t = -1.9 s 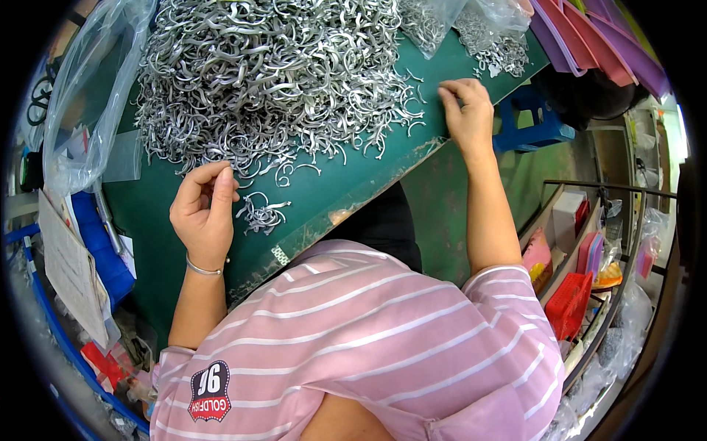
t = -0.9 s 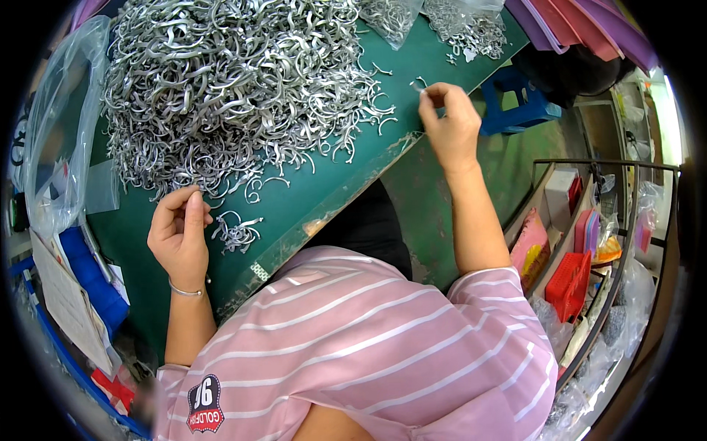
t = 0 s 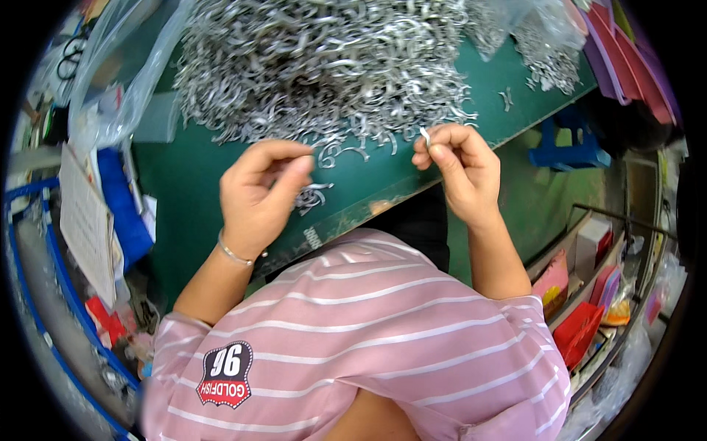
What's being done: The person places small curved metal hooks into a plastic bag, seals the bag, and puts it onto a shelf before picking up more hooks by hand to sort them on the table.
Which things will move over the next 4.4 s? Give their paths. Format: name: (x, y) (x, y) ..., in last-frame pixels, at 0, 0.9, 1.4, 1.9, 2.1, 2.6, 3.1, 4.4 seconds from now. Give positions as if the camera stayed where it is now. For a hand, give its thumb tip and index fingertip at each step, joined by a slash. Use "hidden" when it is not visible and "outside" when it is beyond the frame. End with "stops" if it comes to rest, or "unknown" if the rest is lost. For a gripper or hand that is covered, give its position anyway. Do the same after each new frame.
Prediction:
small curved silver hook: (425, 137) (304, 216) (274, 203) (274, 199) (273, 198) (130, 93) hidden hidden
left hand: (305, 161)/(306, 149) (295, 220)/(295, 214) (270, 216)/(270, 209) (271, 213)/(268, 204) (269, 208)/(270, 200) (132, 103)/(137, 95) (99, 95)/(96, 85) (272, 193)/(272, 188)
right hand: (436, 144)/(431, 142) (328, 218)/(330, 219) (316, 174)/(314, 170) (319, 169)/(317, 164) (321, 174)/(318, 169) (182, 93)/(167, 78) (225, 109)/(204, 108) (316, 159)/(302, 152)

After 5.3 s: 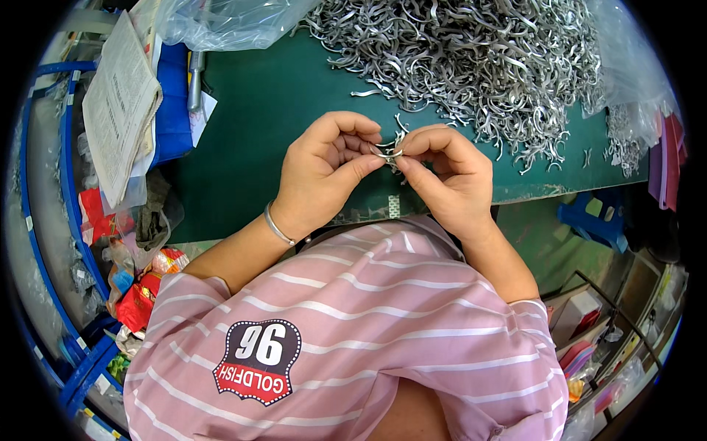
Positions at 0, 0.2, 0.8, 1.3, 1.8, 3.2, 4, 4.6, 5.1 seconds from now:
left hand: (380, 162)/(381, 149) (375, 166)/(380, 143) (385, 168)/(374, 125) (390, 176)/(378, 129) outside (402, 171)/(402, 147) (359, 136)/(357, 115) (395, 154)/(397, 141) (390, 146)/(395, 137)
right hand: (403, 161)/(406, 147) (403, 170)/(409, 144) (409, 166)/(425, 147) (398, 168)/(400, 162) (411, 159)/(415, 148) (414, 154)/(408, 138) (449, 138)/(448, 128) (420, 158)/(418, 149) (419, 167)/(438, 148)

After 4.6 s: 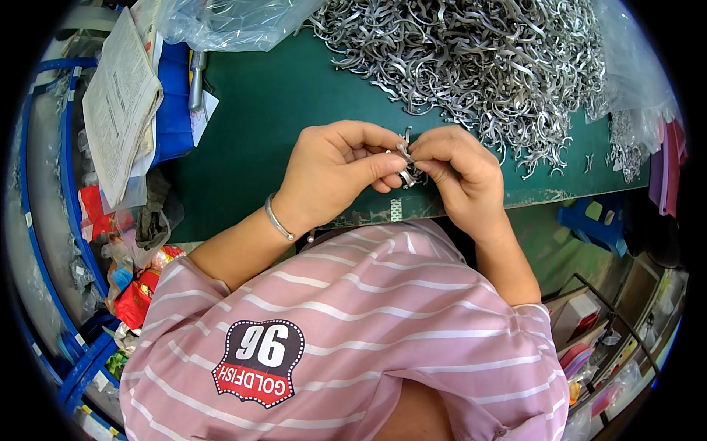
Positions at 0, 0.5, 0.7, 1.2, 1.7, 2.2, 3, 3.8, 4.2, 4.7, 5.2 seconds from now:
small curved silver hook: (404, 153) (411, 154) (386, 151) (347, 133) hidden hidden hidden hidden hidden hidden hidden
small curved silver hook: hidden hidden hidden (380, 107) (376, 122) hidden hidden hidden hidden hidden hidden
small curved silver hook: hidden hidden hidden hidden hidden (422, 154) (424, 169) (332, 156) hidden hidden hidden
small curved silver hook: hidden hidden hidden hidden hidden hidden hidden (437, 157) (419, 165) (340, 136) hidden
small curved silver hook: hidden hidden hidden hidden hidden hidden hidden hidden hidden (414, 146) (424, 157)
left hand: (398, 158)/(400, 144) (394, 149)/(399, 140) (373, 128)/(384, 124) (342, 120)/(349, 108) (359, 117)/(375, 111) (363, 116)/(376, 129) (410, 168)/(406, 156) (350, 136)/(350, 144) (406, 156)/(403, 151) (343, 113)/(353, 125) (397, 141)/(407, 161)
right hand: (423, 162)/(422, 153) (422, 171)/(442, 153) (465, 149)/(465, 140) (414, 130)/(405, 116) (410, 127)/(405, 123) (443, 160)/(439, 153) (441, 172)/(448, 165) (449, 168)/(442, 165) (436, 169)/(435, 160) (432, 142)/(432, 137) (432, 164)/(455, 154)

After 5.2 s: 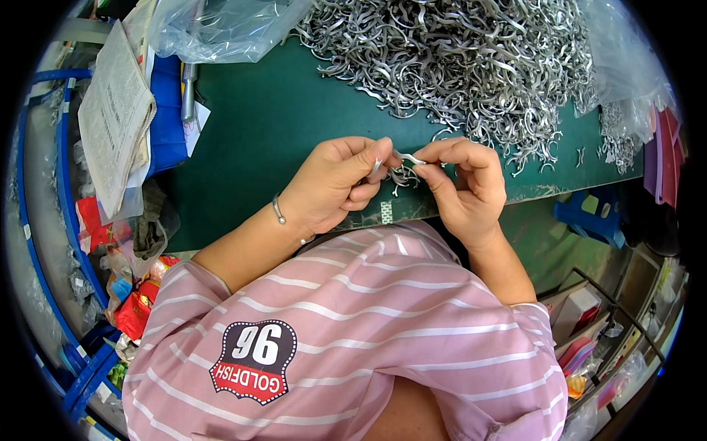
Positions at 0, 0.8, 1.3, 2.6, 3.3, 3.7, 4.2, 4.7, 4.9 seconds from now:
small curved silver hook: hidden hidden hidden hidden (389, 154) (392, 154) (395, 150) (308, 62) hidden
left hand: (384, 145)/(395, 164) (307, 55)/(318, 53) (266, 55)/(291, 33) (249, 48)/(268, 40) (371, 139)/(376, 142) (382, 156)/(380, 142) (375, 148)/(377, 142) (286, 65)/(296, 61) (270, 49)/(280, 47)
right hand: (419, 165)/(441, 154) (421, 162)/(438, 147) (414, 150)/(394, 140) (401, 176)/(407, 164) (404, 162)/(407, 162) (402, 161)/(420, 148) (409, 160)/(426, 140) (406, 158)/(410, 151) (412, 148)/(415, 147)

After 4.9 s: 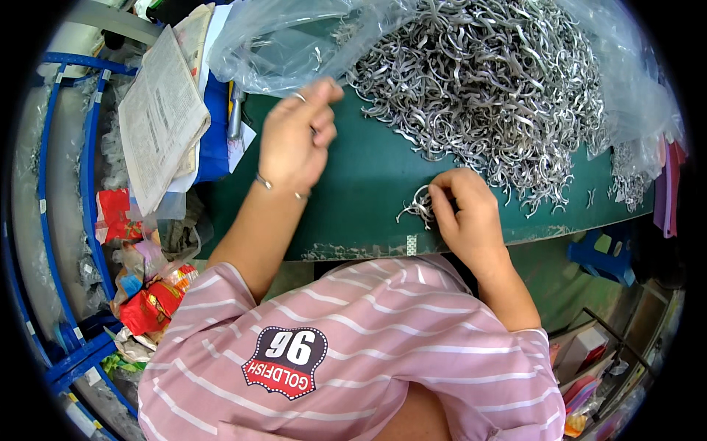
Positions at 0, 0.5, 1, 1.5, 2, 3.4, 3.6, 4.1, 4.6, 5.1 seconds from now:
small curved silver hook: hidden (436, 183) (423, 191) (405, 174) hidden hidden hidden hidden hidden hidden
small curved silver hook: hidden hidden hidden hidden hidden (429, 184) (426, 194) (418, 199) (414, 204) (426, 205)
bunch of silver hooks: hidden hidden hidden (375, 175) (379, 183) (378, 194) (378, 195) hidden hidden hidden
left hand: (320, 86)/(328, 85) (399, 167)/(407, 174) (411, 186)/(413, 179) (405, 181)/(406, 177) (400, 187)/(401, 185) (409, 197)/(410, 189) (410, 200)/(411, 193) (411, 200)/(404, 202) (407, 196)/(403, 202) (403, 190)/(410, 194)
right hand: (438, 189)/(441, 188) (448, 196)/(455, 185) (440, 215)/(445, 207) (431, 210)/(437, 206) (443, 208)/(437, 207) (441, 196)/(445, 194) (436, 205)/(438, 204) (429, 211)/(432, 208) (421, 217)/(425, 201) (442, 200)/(432, 199)

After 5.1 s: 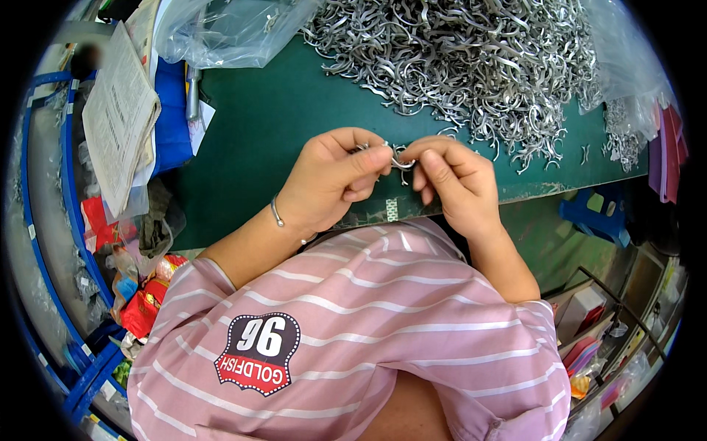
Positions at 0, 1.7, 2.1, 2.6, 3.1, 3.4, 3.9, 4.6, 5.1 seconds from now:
small curved silver hook: hidden hidden hidden hidden (422, 150) (411, 168) hidden hidden hidden
small curved silver hook: hidden hidden hidden hidden hidden hidden (386, 164) (394, 166) (402, 157)
bunch of silver hooks: hidden (350, 155) (358, 160) (346, 154) (347, 174) (365, 158) (335, 162) (344, 144) (357, 161)
left hand: (375, 150)/(384, 154) (380, 157)/(379, 154) (394, 163)/(391, 160) (380, 152)/(383, 144) (370, 144)/(378, 137) (396, 157)/(400, 148) (345, 124)/(355, 131) (374, 143)/(372, 142) (393, 163)/(390, 163)
right hand: (422, 158)/(411, 157) (427, 162)/(432, 161) (419, 191)/(416, 182) (412, 173)/(415, 159) (437, 161)/(433, 151) (426, 169)/(419, 160) (406, 154)/(401, 143) (414, 164)/(416, 156) (413, 163)/(417, 152)

